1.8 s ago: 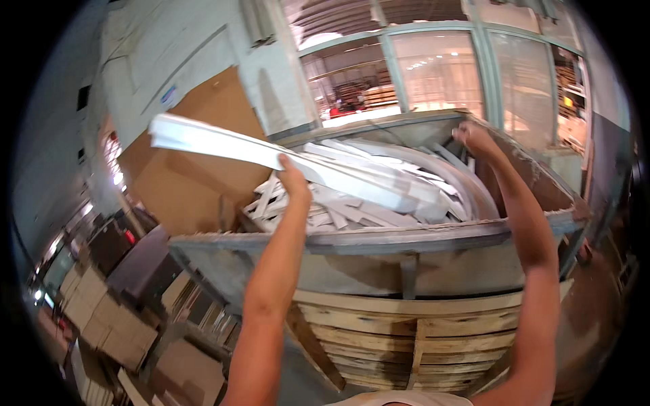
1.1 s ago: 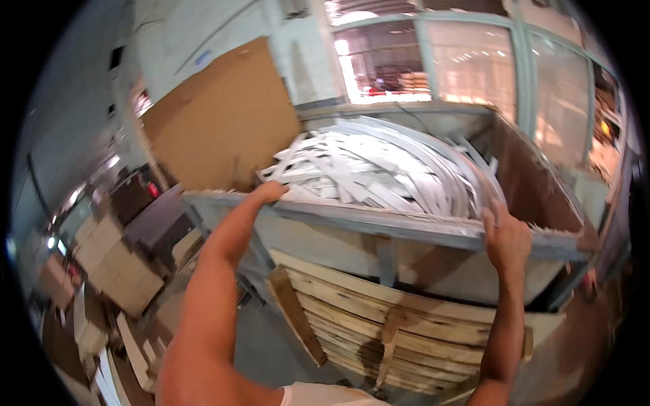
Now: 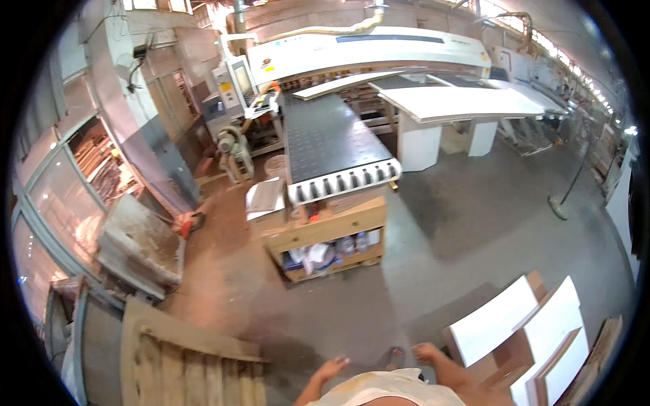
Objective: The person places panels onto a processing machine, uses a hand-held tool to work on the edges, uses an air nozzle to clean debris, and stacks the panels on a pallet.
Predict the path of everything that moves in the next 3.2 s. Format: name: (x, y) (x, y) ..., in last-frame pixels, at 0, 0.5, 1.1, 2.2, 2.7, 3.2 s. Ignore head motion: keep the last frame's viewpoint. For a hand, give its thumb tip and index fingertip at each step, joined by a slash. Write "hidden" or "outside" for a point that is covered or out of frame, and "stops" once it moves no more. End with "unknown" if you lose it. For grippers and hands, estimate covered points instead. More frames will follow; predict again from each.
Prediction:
yellow air blow gun with hose: hidden hidden (339, 109) (339, 109) (341, 108) (333, 79)
left hand: (345, 361)/(340, 357) (391, 216)/(391, 220) (361, 140)/(350, 138) (325, 129)/(312, 131) (319, 130)/(311, 132) (318, 128)/(311, 131)
right hand: (413, 357)/(415, 355) (456, 284)/(453, 289) (471, 220)/(469, 225) (364, 143)/(367, 146) (342, 118)/(342, 118) (335, 85)/(337, 90)

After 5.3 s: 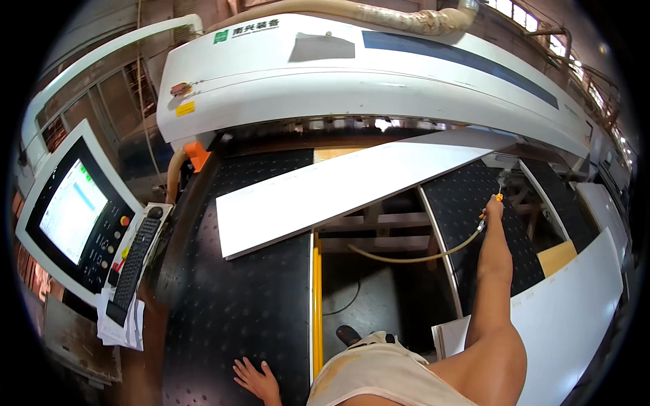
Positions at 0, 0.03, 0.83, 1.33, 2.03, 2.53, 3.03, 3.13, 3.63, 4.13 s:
yellow air blow gun with hose: (496, 202) (499, 203) (338, 352) (366, 243) (322, 294) (322, 294) (322, 294) (322, 294) hidden hidden
long narrow white panel stack: (374, 177) (374, 177) (374, 177) (374, 177) (344, 162) (341, 185) (347, 189) (346, 197) (357, 226) (362, 245)
left hand: (263, 362)/(243, 360) (263, 363)/(243, 360) (235, 374)/(220, 372) (227, 377)/(210, 378) (248, 235)/(236, 229) (266, 183)/(254, 190) (263, 196)/(253, 203) (261, 204)/(252, 211) (243, 255)/(236, 262) (209, 300)/(204, 306)
right hand: (492, 193)/(488, 203) (496, 194)/(491, 204) (343, 351)/(336, 340) (361, 242)/(363, 244) (370, 225)/(359, 230) (369, 198)/(360, 204) (366, 206)/(359, 209) (370, 213)/(362, 216) (372, 259)/(359, 267) (339, 307)/(331, 325)

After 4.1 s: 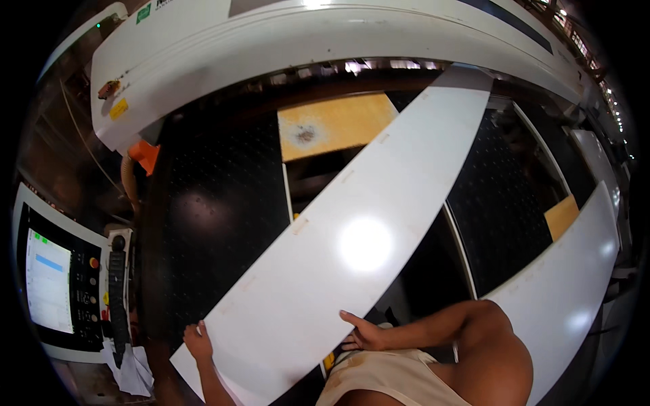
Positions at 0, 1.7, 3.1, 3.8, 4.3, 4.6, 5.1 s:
long narrow white panel stack: (361, 244) (316, 352) (305, 321) (243, 331) (229, 332) (244, 279) (229, 246)
left hand: (202, 321)/(200, 328) outside outside outside outside outside outside
right hand: (343, 311)/(336, 324) (387, 323)/(366, 322) (389, 246)/(378, 247) (312, 258)/(309, 257) (283, 262)/(303, 248) (293, 179)/(304, 164) (269, 149)/(279, 133)

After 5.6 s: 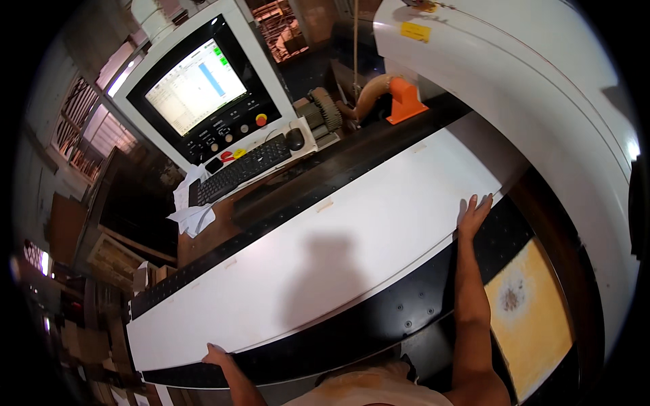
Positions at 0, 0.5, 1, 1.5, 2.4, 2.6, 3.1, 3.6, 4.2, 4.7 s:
long narrow white panel stack: (320, 254) (324, 247) (284, 256) (237, 257) stops
wooden block: hidden hidden hidden hidden hidden hidden hidden (146, 370) (140, 337) (254, 355)
left hand: (209, 341)/(206, 349) (201, 312)/(200, 319) (218, 311)/(204, 315) (207, 333)/(196, 329) (166, 373)/(172, 373) (174, 372)/(179, 371) (167, 369)/(170, 365) (145, 388)/(148, 388) (140, 367)/(141, 360) (198, 370)/(195, 349)
right hand: (474, 196)/(490, 193) (477, 180)/(486, 180) (473, 181)/(477, 173) (317, 288)/(342, 270) (216, 330)/(223, 319) (221, 340)/(231, 331) (222, 342)/(230, 334) (221, 341)/(229, 333) (139, 359)/(146, 342) (240, 350)/(267, 359)

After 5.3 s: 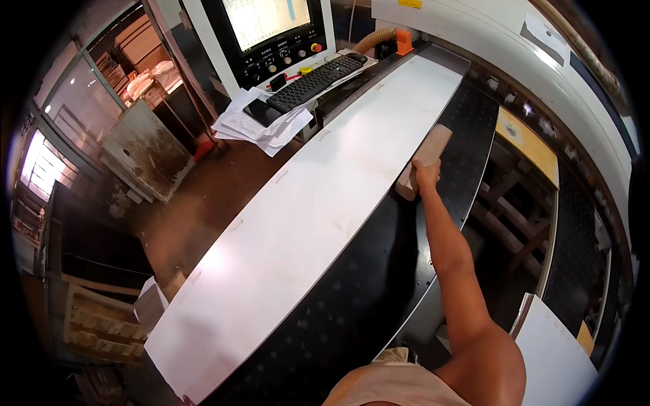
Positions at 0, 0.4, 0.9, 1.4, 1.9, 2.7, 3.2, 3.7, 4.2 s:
long narrow white panel stack: (320, 203) (329, 210) (334, 207) (343, 188) (322, 202) (319, 207) (317, 199) (327, 186) (347, 157)
wooden block: (425, 161) (419, 161) (427, 154) (443, 131) (428, 142) (424, 167) (412, 161) (441, 145) (442, 115)
left hand: (197, 388)/(197, 391) (198, 385)/(203, 389) (197, 386)/(204, 391) (204, 381)/(212, 382) (207, 373)/(207, 371) (189, 345)/(192, 347) (187, 350)/(191, 355) (193, 369)/(196, 373) (216, 343)/(217, 370)
right hand: (413, 158)/(439, 158) (409, 159)/(434, 158) (417, 151)/(440, 149) (435, 126)/(452, 126) (420, 140)/(438, 138) (415, 167)/(439, 163) (401, 162)/(429, 160) (432, 143)/(454, 146) (437, 113)/(453, 113)

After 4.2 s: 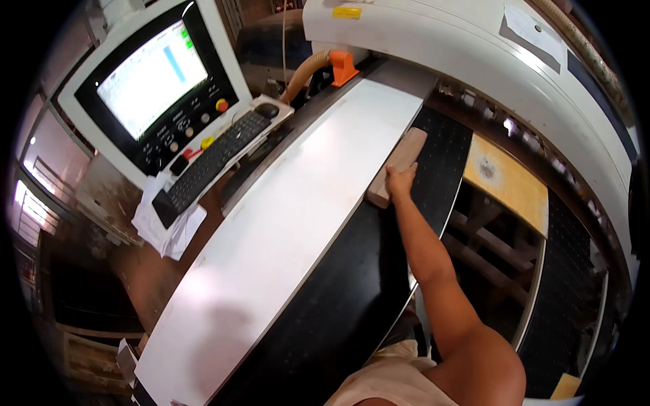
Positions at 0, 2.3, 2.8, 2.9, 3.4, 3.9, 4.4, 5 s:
long narrow white panel stack: (295, 213) (334, 174) (322, 185) (319, 190) (313, 196) (313, 196) (298, 204) (311, 201)
wooden block: (398, 166) (438, 120) (433, 127) (428, 128) (426, 122) (424, 123) (412, 125) (422, 124)
left hand: (172, 400)/outside (279, 292)/(271, 330) (282, 284)/(273, 329) (281, 288)/(272, 333) (306, 377)/(302, 394) (339, 361)/(339, 348) (271, 335)/(265, 362) (264, 303)/(265, 335)
right hand: (389, 166)/(415, 160) (437, 108)/(438, 113) (433, 113)/(442, 111) (427, 116)/(436, 115) (421, 111)/(438, 114) (420, 112)/(439, 116) (408, 115)/(427, 114) (419, 119)/(436, 119)

